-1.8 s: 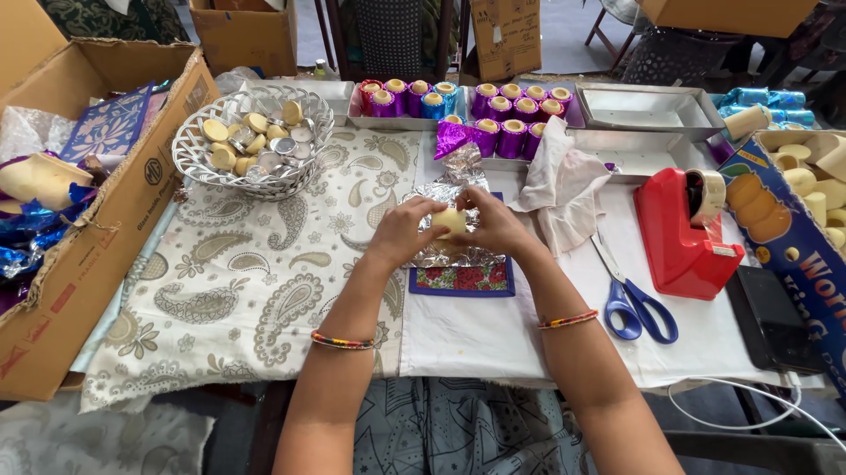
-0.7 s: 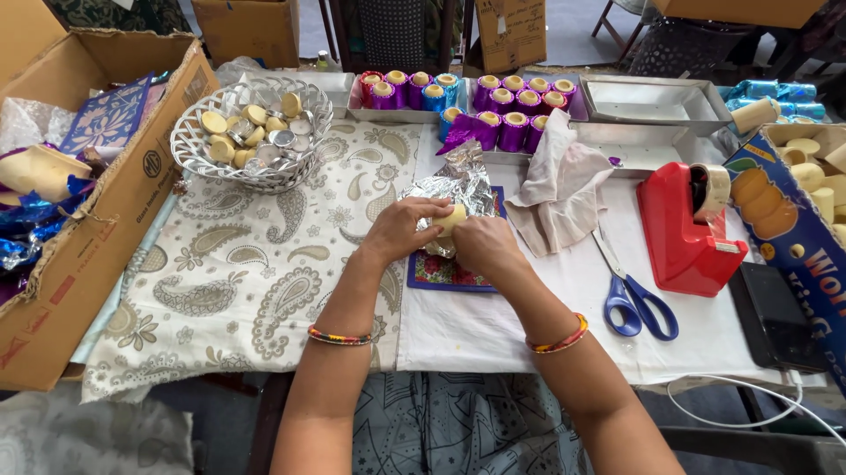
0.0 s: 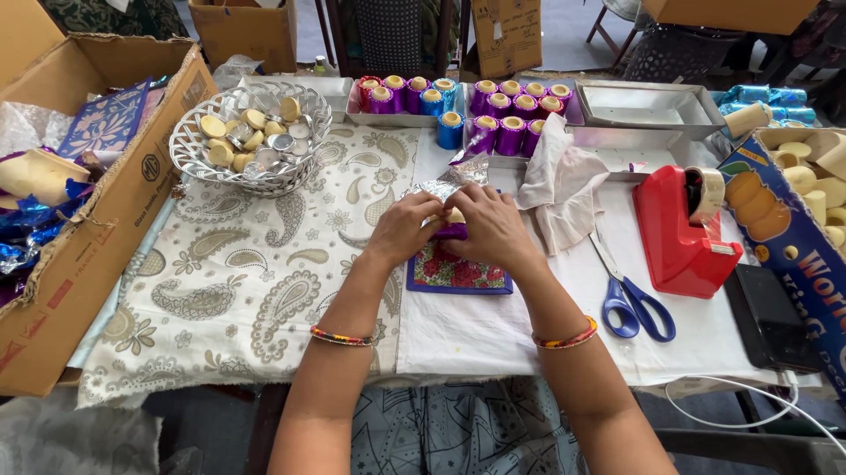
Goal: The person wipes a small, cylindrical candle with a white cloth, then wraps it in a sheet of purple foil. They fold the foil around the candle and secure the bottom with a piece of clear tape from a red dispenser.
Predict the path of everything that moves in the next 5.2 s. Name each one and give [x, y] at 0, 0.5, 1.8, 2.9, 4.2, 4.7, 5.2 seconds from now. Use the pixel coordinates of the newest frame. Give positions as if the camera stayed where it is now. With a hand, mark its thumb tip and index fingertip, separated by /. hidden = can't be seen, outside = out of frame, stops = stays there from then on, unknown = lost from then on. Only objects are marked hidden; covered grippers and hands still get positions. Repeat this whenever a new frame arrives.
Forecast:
purple and silver foil sheet: [447, 222] [441, 207] [449, 235] [473, 251] [462, 247] [454, 248] [449, 241]
purple and silver foil scrap: [471, 161] [471, 161] [471, 161] [633, 131] [698, 141] stops
left hand: [446, 221]/[444, 214] [443, 203]/[444, 200] [457, 230]/[448, 215] [447, 271]/[453, 240] [450, 259]/[454, 241] [452, 250]/[454, 227] [453, 245]/[438, 215]
right hand: [451, 238]/[456, 212] [448, 219]/[450, 210] [457, 259]/[453, 208] [543, 146]/[565, 132] [476, 180]/[481, 178] [455, 260]/[450, 241] [459, 261]/[458, 237]

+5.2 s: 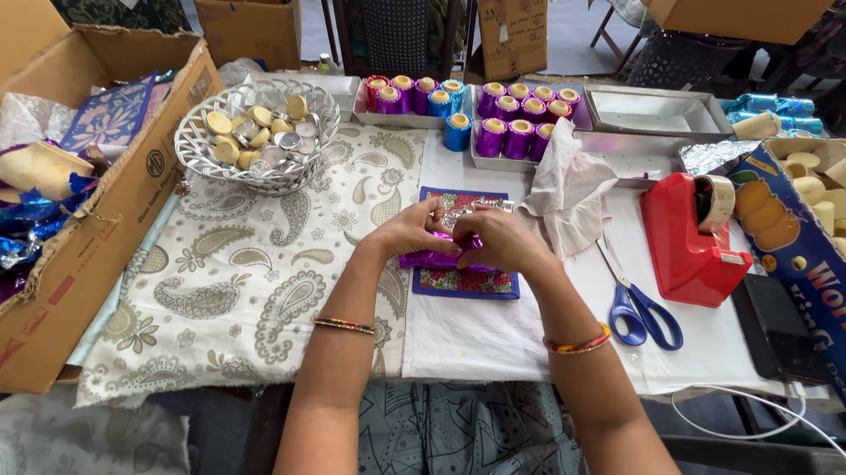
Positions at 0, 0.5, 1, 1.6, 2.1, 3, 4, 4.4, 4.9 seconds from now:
purple and silver foil sheet: [452, 245] [459, 244] [451, 232] [455, 231] [454, 215] [459, 228] [447, 221] stops
left hand: [456, 249]/[441, 220] [448, 265]/[447, 229] [448, 243]/[441, 222] [456, 225]/[443, 205] [444, 238]/[444, 202] [445, 237]/[449, 216] [447, 231]/[450, 212] stops
right hand: [462, 266]/[461, 242] [461, 245]/[461, 219] [453, 238]/[454, 219] [459, 228]/[455, 216] [454, 227]/[459, 198] [461, 233]/[467, 211] [465, 226]/[460, 219] [468, 226]/[462, 221] [469, 229]/[465, 224]

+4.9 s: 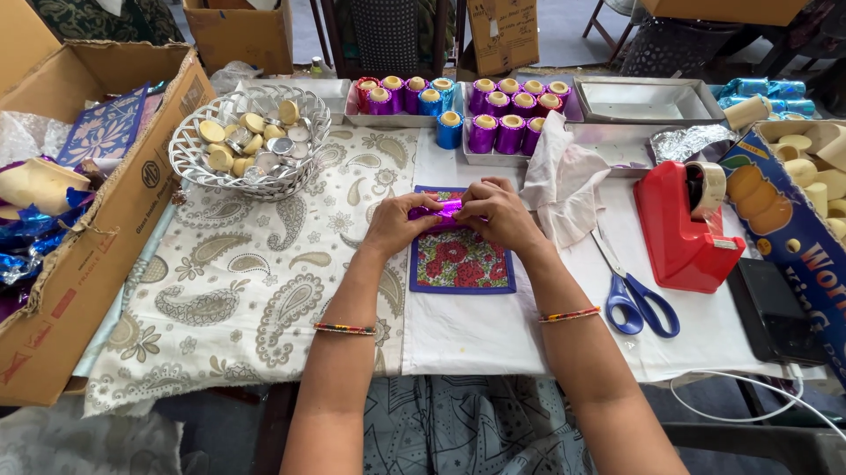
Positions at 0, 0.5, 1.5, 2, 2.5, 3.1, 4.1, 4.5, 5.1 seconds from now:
cream cylindrical candle: hidden hidden hidden hidden [449, 217] [454, 186] [461, 222] [467, 236] [462, 228]
purple and silver foil sheet: [442, 212] [442, 210] [436, 198] [453, 220] [458, 196] [440, 198] [453, 194] stops
left hand: [437, 220]/[439, 207] [437, 208]/[441, 200] [425, 206]/[441, 175] [441, 232]/[439, 200] [431, 220]/[437, 203] [436, 241]/[441, 236] [443, 245]/[441, 238] [437, 246]/[441, 238] [444, 251]/[443, 241]
right hand: [463, 223]/[458, 218] [459, 219]/[453, 212] [448, 218]/[452, 189] [471, 206]/[455, 196] [479, 189]/[485, 180] [465, 182]/[472, 173] [463, 203]/[482, 201] [467, 229]/[457, 203] [456, 230]/[458, 209]

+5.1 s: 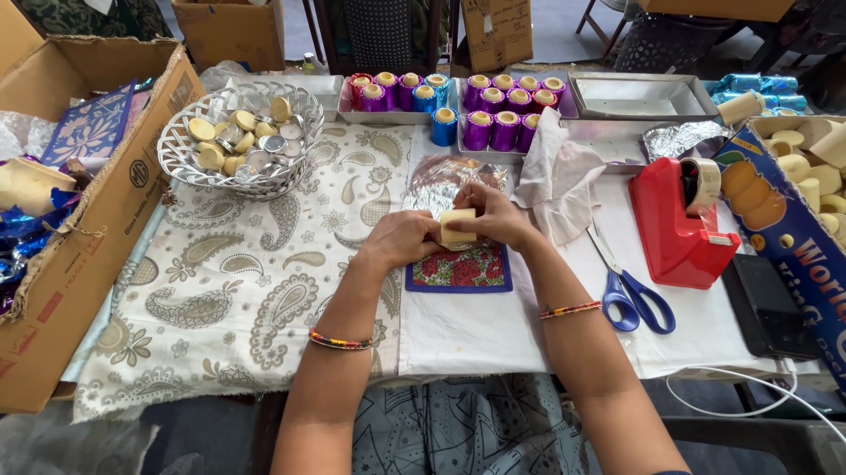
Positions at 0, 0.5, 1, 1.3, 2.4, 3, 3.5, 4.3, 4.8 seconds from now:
cream cylindrical candle: [457, 227] [449, 228] [441, 236] [439, 235] [442, 228] [440, 229] [439, 228] stops
purple and silver foil sheet: [449, 193] [440, 195] [443, 196] [442, 199] [443, 209] stops
left hand: [440, 250]/[439, 240] [430, 257]/[431, 240] [421, 254]/[417, 234] [433, 254]/[432, 223] [445, 266]/[443, 218] [445, 256]/[442, 215] [448, 254]/[436, 222] [441, 249]/[434, 225] [443, 248]/[435, 224]
right hand: [451, 229]/[453, 207] [443, 216]/[463, 206] [447, 243]/[450, 218] [448, 247]/[448, 222] [447, 246]/[455, 224] [443, 232]/[453, 224] [441, 231]/[452, 225] stops

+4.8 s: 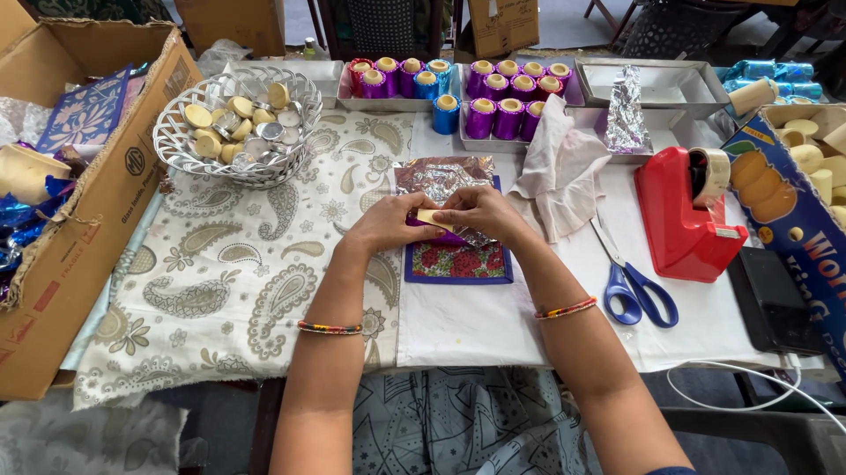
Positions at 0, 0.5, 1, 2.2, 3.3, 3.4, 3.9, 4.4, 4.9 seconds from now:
purple and silver foil sheet: [444, 195] [435, 204] [431, 198] [452, 218] [438, 214] [440, 215] [444, 214] [448, 219] [452, 221]
left hand: [441, 236]/[434, 212] [441, 213]/[435, 204] [434, 200]/[430, 201] [438, 244]/[437, 212] [434, 231]/[430, 205] [435, 231]/[431, 206] [444, 218]/[431, 197] [446, 210]/[432, 210] [451, 247]/[446, 204]
right hand: [437, 218]/[447, 217] [434, 230]/[444, 206] [436, 230]/[436, 212] [446, 229]/[443, 208] [444, 238]/[436, 204] [446, 238]/[438, 203] [451, 230]/[444, 201] [454, 220]/[448, 203] [451, 216]/[450, 206]

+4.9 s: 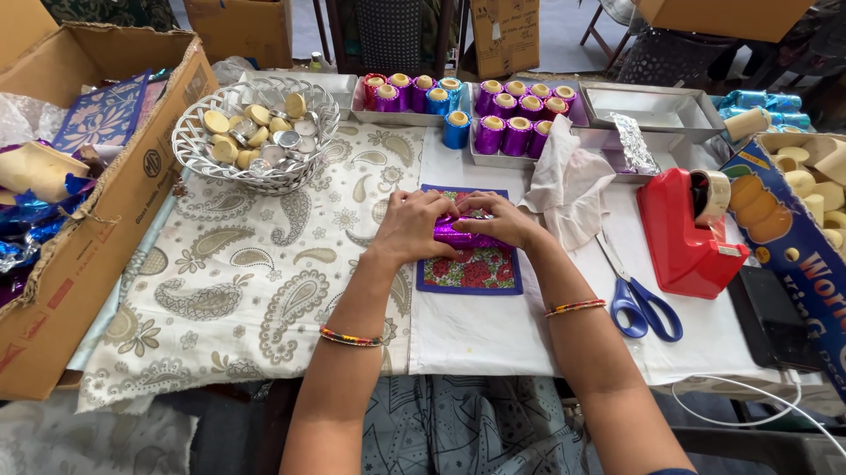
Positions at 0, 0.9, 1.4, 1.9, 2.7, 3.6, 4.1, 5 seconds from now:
purple and silver foil sheet: [459, 232] [448, 217] [449, 217] [455, 213] [450, 216] stops
left hand: [457, 257]/[454, 215] [445, 240]/[440, 194] [444, 240]/[439, 205] [456, 243]/[452, 186] [447, 225]/[451, 206] [441, 218]/[442, 211] [436, 214]/[438, 210] [445, 228]/[440, 210]

